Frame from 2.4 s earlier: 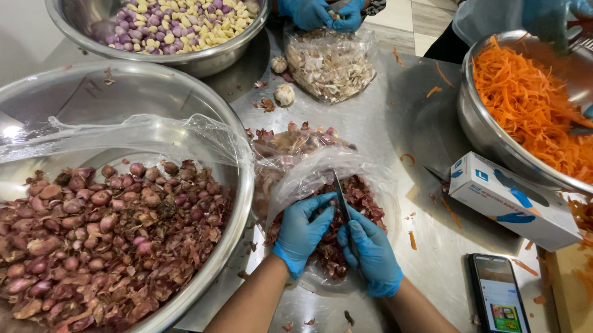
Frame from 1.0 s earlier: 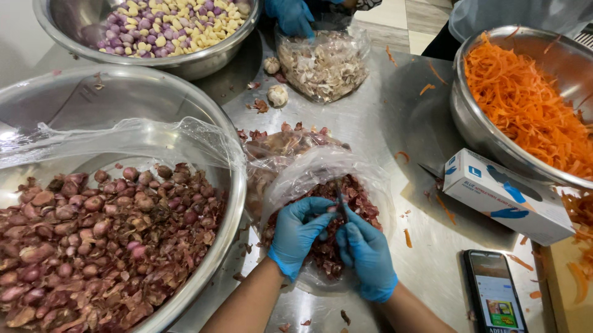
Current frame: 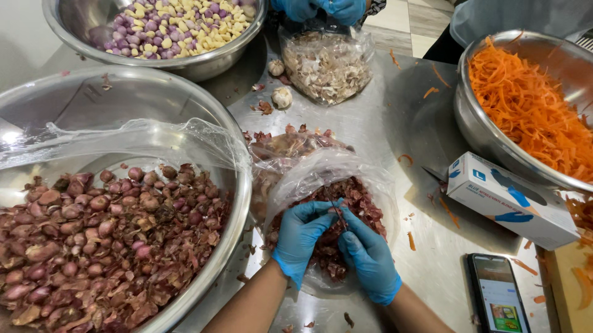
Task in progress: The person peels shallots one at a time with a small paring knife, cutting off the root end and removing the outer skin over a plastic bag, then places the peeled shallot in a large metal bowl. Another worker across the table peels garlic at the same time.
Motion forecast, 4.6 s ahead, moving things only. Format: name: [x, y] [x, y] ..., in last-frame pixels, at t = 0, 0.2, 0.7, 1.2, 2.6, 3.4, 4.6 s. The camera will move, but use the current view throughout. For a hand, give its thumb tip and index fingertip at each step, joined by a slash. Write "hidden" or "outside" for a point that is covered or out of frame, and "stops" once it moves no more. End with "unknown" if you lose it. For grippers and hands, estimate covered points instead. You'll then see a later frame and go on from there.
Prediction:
right hand: [346, 236]/[342, 209] [347, 237]/[344, 210] [356, 226]/[341, 225] [347, 235]/[348, 211] [354, 226]/[341, 212] [344, 235]/[343, 208] [350, 230]/[341, 209]

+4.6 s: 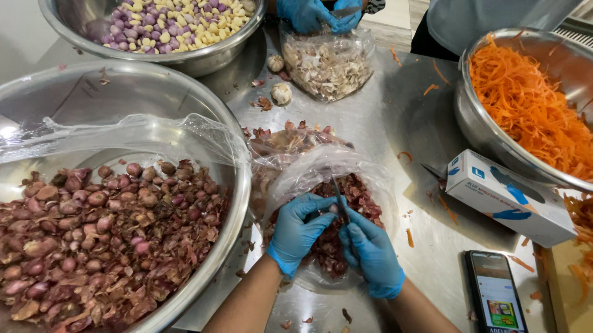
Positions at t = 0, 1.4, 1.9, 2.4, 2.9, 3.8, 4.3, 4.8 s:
small paring knife: [341, 203] [332, 210] [331, 207] [342, 200] [355, 202] [334, 204] [348, 195] [350, 185]
small purple shallot: [334, 209] [333, 210] [332, 212] [336, 206] [334, 204] [335, 209] [334, 207] [317, 204]
left hand: [334, 215]/[336, 202] [332, 217]/[330, 205] [335, 220]/[332, 213] [335, 214]/[339, 203] [332, 208]/[336, 201] [329, 209]/[329, 201] [332, 208]/[337, 201] [316, 201]/[318, 195]
right hand: [349, 227]/[340, 206] [345, 231]/[342, 199] [342, 229]/[339, 203] [352, 222]/[340, 205] [354, 224]/[354, 196] [343, 228]/[343, 202] [355, 221]/[349, 199] [355, 215]/[354, 190]

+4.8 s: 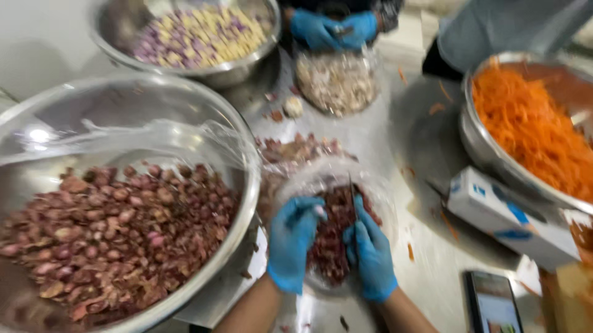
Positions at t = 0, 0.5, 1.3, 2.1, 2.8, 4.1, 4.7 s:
small paring knife: [353, 197] [348, 199] [356, 194] [345, 217] [355, 209] [338, 213] [343, 211]
small purple shallot: hidden hidden [331, 197] [342, 221] [348, 225] [340, 207] [343, 208]
right hand: [357, 226]/[358, 202] [350, 225]/[349, 202] [359, 216]/[351, 195] [350, 235]/[352, 212] [363, 226]/[353, 228] [352, 230]/[354, 199] [350, 228]/[352, 199]

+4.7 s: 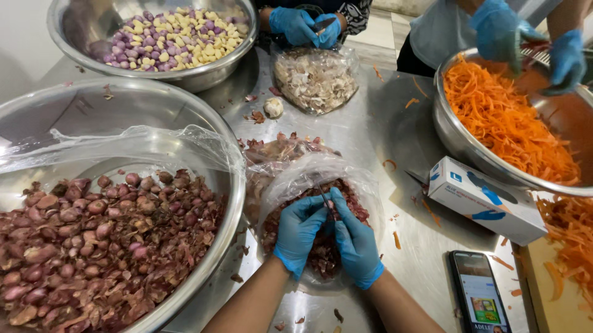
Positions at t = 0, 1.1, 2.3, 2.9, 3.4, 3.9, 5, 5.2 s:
small paring knife: [329, 207] [335, 208] [337, 207] [352, 199] [330, 206] [340, 208] [343, 200] [326, 205]
small purple shallot: [329, 204] [328, 207] [335, 216] [337, 215] [334, 208] [334, 213] [330, 209] [326, 208]
left hand: [327, 208]/[331, 198] [330, 210]/[330, 203] [336, 220]/[332, 213] [337, 219]/[342, 209] [333, 213]/[335, 203] [329, 213]/[335, 205] [331, 211]/[334, 205] [331, 211]/[329, 205]
right hand: [338, 224]/[337, 194] [338, 224]/[338, 197] [342, 223]/[342, 206] [358, 214]/[346, 217] [340, 224]/[342, 200] [340, 221]/[335, 212] [347, 219]/[338, 208] [338, 224]/[337, 198]

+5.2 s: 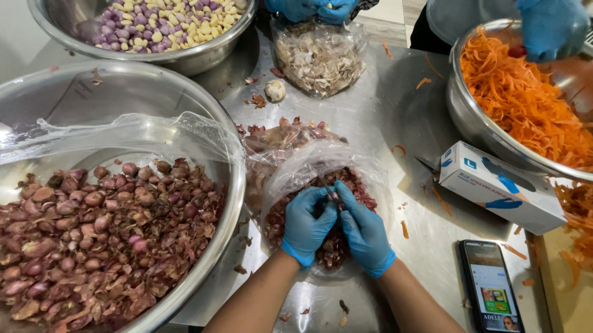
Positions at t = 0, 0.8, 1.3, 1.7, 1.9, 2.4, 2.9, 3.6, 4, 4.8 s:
small paring knife: [332, 193] [341, 185] [345, 189] [349, 186] [353, 185] [337, 197] [339, 186] [349, 188] [338, 200] [334, 189]
left hand: [336, 199]/[335, 193] [329, 193]/[331, 187] [333, 195]/[333, 190] [329, 195]/[330, 191] [326, 195]/[327, 187] [331, 197]/[328, 195] [328, 190]/[333, 183] [328, 192]/[329, 183] stops
right hand: [343, 213]/[342, 185] [351, 205]/[338, 192] [355, 203]/[338, 194] [362, 197]/[341, 190] [361, 198]/[345, 183] [341, 215]/[336, 185] [347, 209]/[339, 190] [351, 209]/[352, 178] [341, 216]/[341, 186] [343, 213]/[344, 186]

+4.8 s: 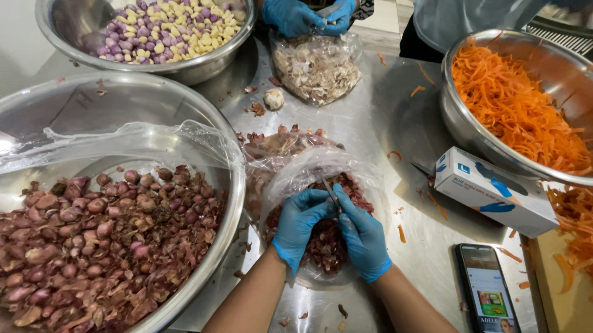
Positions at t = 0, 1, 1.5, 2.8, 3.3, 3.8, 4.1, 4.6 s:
small paring knife: [332, 195] [337, 170] hidden [319, 195] [325, 190] [359, 192] [365, 204] [355, 208]
small purple shallot: [332, 201] [354, 223] hidden hidden hidden hidden hidden hidden
handful of unpeeled shallots: hidden hidden hidden [175, 178] [141, 174] [319, 194] [325, 200] [329, 211]
left hand: [328, 202]/[331, 196] [350, 219]/[349, 210] unknown
right hand: [341, 218]/[341, 192] [344, 206]/[341, 187] [344, 201]/[342, 177] [332, 218]/[330, 195] [335, 211]/[337, 186] [345, 214]/[353, 183] [344, 215]/[352, 189] [341, 218]/[344, 206]

